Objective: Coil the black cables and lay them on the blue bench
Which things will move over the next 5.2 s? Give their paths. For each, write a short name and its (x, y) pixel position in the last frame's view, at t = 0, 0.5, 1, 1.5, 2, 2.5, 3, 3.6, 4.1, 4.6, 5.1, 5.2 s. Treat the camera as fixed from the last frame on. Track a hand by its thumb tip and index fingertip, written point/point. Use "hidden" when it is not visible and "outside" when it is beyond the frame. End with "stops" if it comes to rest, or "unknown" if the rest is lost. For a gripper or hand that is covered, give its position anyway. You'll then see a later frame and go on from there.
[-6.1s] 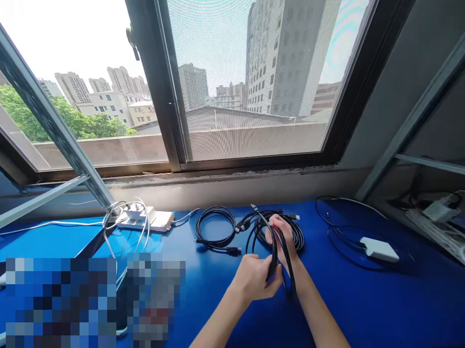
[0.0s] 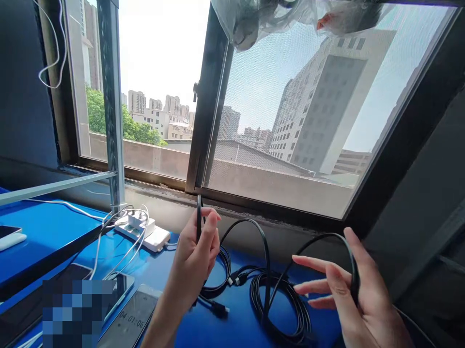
black HDMI cable: (267, 261) (245, 285) (258, 260) (251, 254) (236, 245) (231, 245) (234, 236) (226, 244) (227, 242) (253, 229) (250, 237) (250, 236)
left hand: (221, 213)/(220, 222) (215, 235)/(213, 234) (266, 265)/(257, 245) (264, 251)/(229, 205) (244, 227)/(231, 215) (239, 216)/(231, 247) (222, 204)/(226, 218) (223, 204)/(224, 237) (231, 207)/(227, 249) (229, 222)/(223, 206) (234, 215)/(233, 207) (235, 215)/(232, 219)

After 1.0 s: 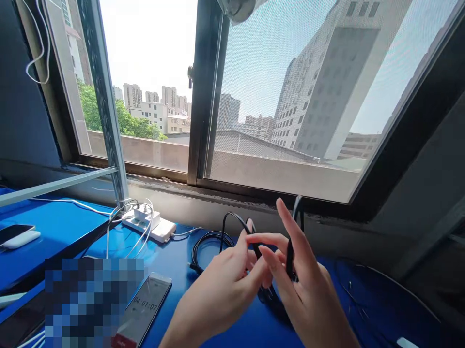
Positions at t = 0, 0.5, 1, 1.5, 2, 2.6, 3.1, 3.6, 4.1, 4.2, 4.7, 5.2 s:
black HDMI cable: (262, 246) (254, 241) (239, 233) (234, 233) (236, 225) (228, 232) (229, 231) (256, 217) (252, 224) (252, 224) (240, 234) (243, 238)
left hand: (269, 251)/(260, 232) (267, 237)/(230, 194) (246, 215)/(233, 204) (240, 204)/(234, 235) (222, 193)/(228, 207) (223, 193)/(226, 226) (232, 196)/(230, 237) (230, 211)/(224, 195) (236, 204)/(234, 196) (237, 203)/(234, 208) (230, 200)/(218, 224) (227, 198)/(220, 217)
right hand: (269, 246)/(269, 204) (271, 227)/(281, 196) (260, 215)/(252, 223) (247, 223)/(245, 210) (275, 212)/(262, 203) (217, 240)/(224, 211) (239, 230)/(235, 207) (269, 214)/(267, 197) (267, 224)/(260, 207) (270, 222)/(265, 206) (246, 220)/(241, 208) (246, 224)/(237, 205)

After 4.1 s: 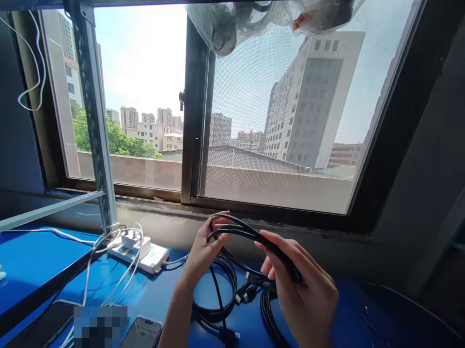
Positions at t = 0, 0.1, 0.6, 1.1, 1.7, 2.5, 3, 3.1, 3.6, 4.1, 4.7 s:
black HDMI cable: (251, 251) (250, 251) (238, 265) (242, 268) (251, 248) (270, 273) (284, 305) (279, 277) (283, 247) (264, 247) (245, 243)
left hand: (232, 227)/(230, 217) (232, 227)/(230, 231) (225, 224)/(213, 253) (222, 221)/(216, 243) (225, 228)/(220, 246) (254, 240)/(253, 253) unknown
right hand: (266, 251)/(257, 232) (270, 249)/(263, 231) (243, 247)/(238, 232) (243, 253)/(232, 231) (262, 248)/(268, 218) (275, 259)/(272, 228) (281, 269)/(277, 257) (294, 273)/(288, 264) (330, 246)/(322, 232) (296, 235)/(300, 220) (262, 237)/(273, 215)

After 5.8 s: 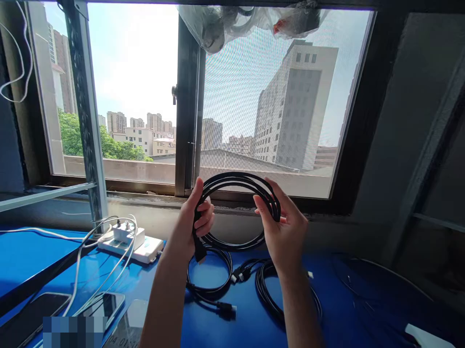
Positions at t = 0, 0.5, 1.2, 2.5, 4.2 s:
black HDMI cable: (235, 211) (234, 220) (232, 208) (232, 221) (222, 223)
left hand: (206, 175)/(197, 214) (230, 191)/(206, 218) (218, 181)/(200, 211) (223, 186)/(203, 213) (208, 205)/(192, 218)
right hand: (255, 198)/(260, 180) (254, 200)/(253, 197) (250, 199)/(248, 215) (249, 201)/(251, 192) (243, 211)/(238, 188)

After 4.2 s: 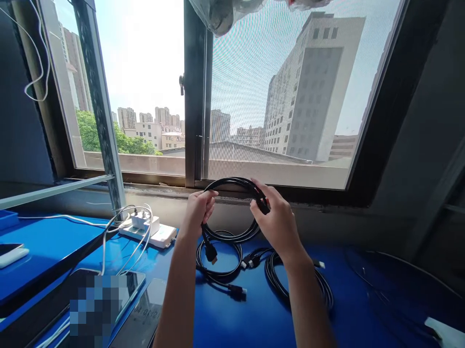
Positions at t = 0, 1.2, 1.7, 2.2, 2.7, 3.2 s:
black HDMI cable: (232, 211) (221, 256) (221, 261) stops
right hand: (253, 199)/(248, 177) (226, 241)/(229, 237) (230, 244)/(233, 244) (239, 246)/(239, 248) (244, 260)/(243, 259) (254, 262)/(253, 263)

